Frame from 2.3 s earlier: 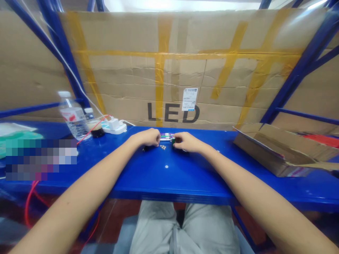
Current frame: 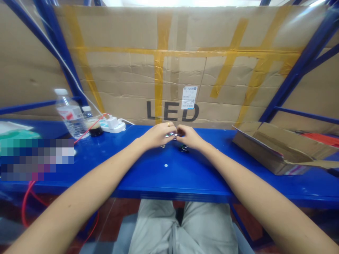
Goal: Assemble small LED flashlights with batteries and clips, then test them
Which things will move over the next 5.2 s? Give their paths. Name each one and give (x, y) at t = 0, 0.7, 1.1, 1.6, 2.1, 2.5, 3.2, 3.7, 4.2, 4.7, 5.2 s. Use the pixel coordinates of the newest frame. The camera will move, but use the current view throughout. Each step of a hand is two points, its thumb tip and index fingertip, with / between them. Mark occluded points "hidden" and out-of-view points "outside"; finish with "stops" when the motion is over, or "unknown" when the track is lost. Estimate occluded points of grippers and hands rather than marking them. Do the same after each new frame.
green flashlight body: (176, 135) (174, 137) (173, 140) (173, 140) (175, 137) (175, 137) (175, 137) stops
left hand: (174, 136)/(176, 136) (158, 141)/(162, 143) (158, 144)/(160, 145) (157, 145)/(159, 147) (173, 137)/(177, 136) (175, 137)/(177, 138) (167, 137)/(174, 139) (161, 143)/(163, 144) (158, 142)/(160, 145) (158, 141)/(160, 143) (171, 138)/(175, 137)
right hand: (176, 137)/(177, 135) (174, 141)/(174, 138) (173, 145)/(174, 141) (173, 145)/(174, 141) (175, 142)/(170, 138) (174, 142)/(171, 138) (174, 142)/(174, 139) (173, 146)/(174, 143) (174, 146)/(172, 143) stops

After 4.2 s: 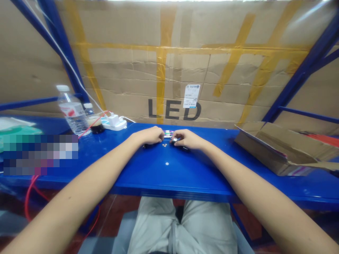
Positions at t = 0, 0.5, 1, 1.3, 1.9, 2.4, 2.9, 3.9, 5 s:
green flashlight body: (174, 140) (174, 139) (175, 138) (175, 138) (172, 132) (175, 128) (174, 128) (175, 131) (175, 133)
small flashlight end cap: hidden hidden hidden hidden (190, 139) (181, 126) (180, 128) (180, 132) (182, 133)
left hand: (159, 141)/(161, 143) (160, 140)/(161, 141) (173, 136)/(177, 136) (172, 139)/(174, 138) (174, 125)/(174, 122) (176, 131)/(178, 130) (177, 128)/(177, 131) (178, 132)/(178, 134) (179, 134)/(180, 136)
right hand: (176, 144)/(173, 141) (175, 145)/(174, 140) (174, 144)/(172, 140) (176, 144)/(173, 140) (191, 142)/(191, 141) (180, 126)/(181, 126) (181, 129)/(183, 135) (179, 134)/(184, 139) (182, 136)/(186, 138)

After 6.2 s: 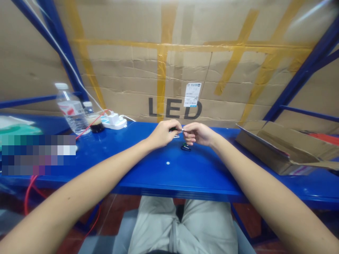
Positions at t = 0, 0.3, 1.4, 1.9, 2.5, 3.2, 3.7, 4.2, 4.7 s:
left hand: (180, 131)/(181, 132) (179, 130)/(181, 131) (180, 132)/(180, 134) (181, 130)/(184, 129) (180, 134)/(180, 134) (179, 132)/(179, 137) (181, 133)/(181, 135) (180, 130)/(179, 133) (173, 128)/(173, 130)
right hand: (183, 131)/(189, 134) (183, 130)/(189, 134) (184, 134)/(188, 137) (181, 131)/(187, 135) (185, 133)/(189, 138) (185, 135)/(191, 139) (184, 135)/(190, 137) (185, 129)/(188, 134) (190, 147)/(186, 144)

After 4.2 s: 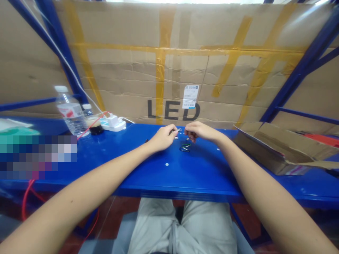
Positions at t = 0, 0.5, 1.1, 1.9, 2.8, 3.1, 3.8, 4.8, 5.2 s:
green flashlight body: (173, 131) (169, 129) (170, 130) (171, 130) (173, 128) (174, 129) (174, 129) (173, 125) (172, 124)
black pocket clip: hidden (185, 145) (183, 139) (179, 135) (180, 133) (181, 131) (180, 129) (181, 127) (180, 125)
left hand: (178, 132)/(178, 135) (172, 129)/(172, 132) (175, 132)/(174, 133) (176, 133)/(173, 133) (172, 130)/(175, 127) (175, 132)/(178, 131) (174, 131)/(178, 130) (173, 127)/(176, 125) (173, 125)/(175, 123)
right hand: (183, 131)/(187, 136) (189, 148)/(185, 146) (185, 142)/(183, 140) (179, 136)/(183, 133) (179, 135)/(184, 132) (181, 133)/(183, 131) (182, 132)/(183, 131) (183, 130)/(185, 127) (182, 126)/(187, 125)

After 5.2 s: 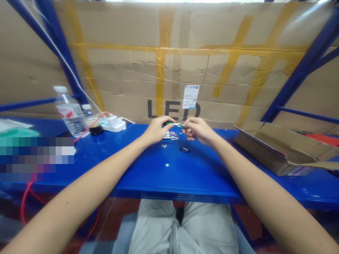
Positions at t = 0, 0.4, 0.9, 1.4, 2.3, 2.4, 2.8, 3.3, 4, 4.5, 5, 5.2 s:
left hand: (173, 125)/(176, 124) (174, 127)/(176, 124) (176, 128)/(171, 125) (160, 104)/(172, 115) (154, 106)/(172, 112) stops
right hand: (182, 126)/(187, 125) (180, 129)/(180, 129) (178, 130)/(176, 126) (179, 126)/(176, 126) (177, 130)/(172, 128) stops

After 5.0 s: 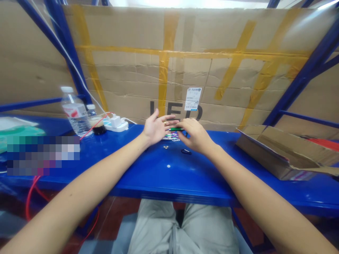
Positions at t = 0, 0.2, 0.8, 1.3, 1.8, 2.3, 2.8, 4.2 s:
green flashlight body: (177, 129) (178, 129) (177, 129) (175, 133) (172, 136) (171, 140) (172, 140) hidden
left hand: (158, 108)/(176, 114) (158, 108)/(176, 114) (162, 107)/(175, 117) (176, 134)/(175, 132) (169, 139)/(167, 137) (166, 142)/(166, 140) (164, 138)/(162, 137) (162, 147)/(164, 147)
right hand: (179, 132)/(173, 130) (179, 132)/(173, 129) (179, 132)/(172, 127) (178, 137)/(174, 127) (176, 143)/(170, 133) (180, 143)/(174, 137) (185, 136)/(180, 133) (175, 147)/(172, 146)

